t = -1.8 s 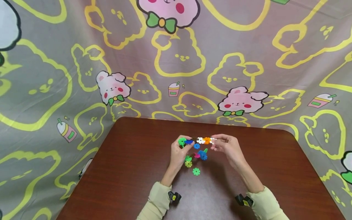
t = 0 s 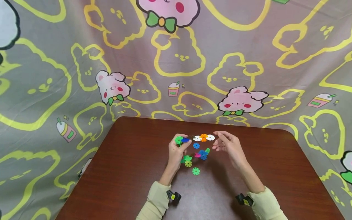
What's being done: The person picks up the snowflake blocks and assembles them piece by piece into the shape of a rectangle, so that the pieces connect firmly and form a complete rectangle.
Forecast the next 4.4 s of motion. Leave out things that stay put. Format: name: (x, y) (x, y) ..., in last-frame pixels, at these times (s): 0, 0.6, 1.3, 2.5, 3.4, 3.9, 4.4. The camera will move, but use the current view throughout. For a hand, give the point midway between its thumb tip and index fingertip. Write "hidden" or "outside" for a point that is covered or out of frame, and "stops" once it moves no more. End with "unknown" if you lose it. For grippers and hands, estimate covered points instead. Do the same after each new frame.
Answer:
multicolored snowflake block assembly: (192, 149) (186, 144) (186, 145) (188, 146) (189, 147) stops
white snowflake block: (211, 137) (202, 132) (202, 133) (205, 135) stops
blue snowflake block: (203, 157) (203, 157) (210, 146) (213, 135) stops
left hand: (189, 139) (181, 136) (181, 136) (184, 137) (186, 138) stops
right hand: (216, 134) (204, 156) (210, 146) (212, 136) (211, 134) stops

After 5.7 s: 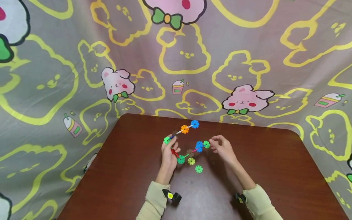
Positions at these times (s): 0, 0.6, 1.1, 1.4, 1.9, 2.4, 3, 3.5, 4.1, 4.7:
multicolored snowflake block assembly: (185, 145) (182, 153) (179, 159) (178, 164) (178, 169) (180, 166) (181, 166) (185, 162) (189, 160) (190, 159)
white snowflake block: (190, 126) (185, 135) (184, 144) (180, 149) (179, 152) (181, 148) stops
blue snowflake block: (195, 124) (190, 132) (187, 142) (182, 148) (181, 149) (185, 144) (181, 142) stops
blue snowflake block: (200, 144) (200, 144) (200, 144) (200, 144) (200, 144) (199, 144) (201, 144) (200, 141) (193, 142) (188, 141)
left hand: (173, 137) (171, 146) (169, 153) (169, 153) (175, 160) (178, 155) (181, 145) (179, 141) (181, 140) (182, 141)
right hand: (211, 140) (200, 144) (194, 148) (193, 149) (195, 149) (201, 145) (203, 143) (202, 140) (195, 141) (191, 140)

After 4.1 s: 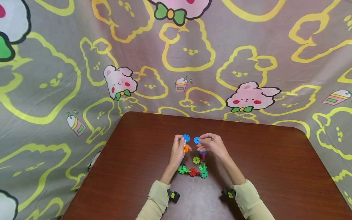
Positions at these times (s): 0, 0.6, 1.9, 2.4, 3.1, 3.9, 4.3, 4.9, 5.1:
yellow snowflake block: (196, 160) (196, 160) (196, 160) (198, 154) (200, 141) stops
left hand: (184, 139) (186, 140) (189, 140) (190, 140) (189, 140) (192, 140) stops
right hand: (199, 139) (194, 138) (195, 158) (198, 153) (199, 140) (199, 139) (198, 140) (200, 136) (200, 145)

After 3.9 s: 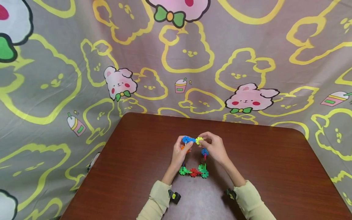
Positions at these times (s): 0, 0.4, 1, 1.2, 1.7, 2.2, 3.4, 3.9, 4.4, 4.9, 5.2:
green snowflake block: (202, 168) (202, 168) (202, 168) (202, 168) (201, 168) (198, 158) (204, 144) stops
right hand: (198, 139) (197, 140) (200, 137) (199, 146) (201, 169) (198, 159) (205, 140) (204, 141) (204, 142) (211, 139) (209, 144)

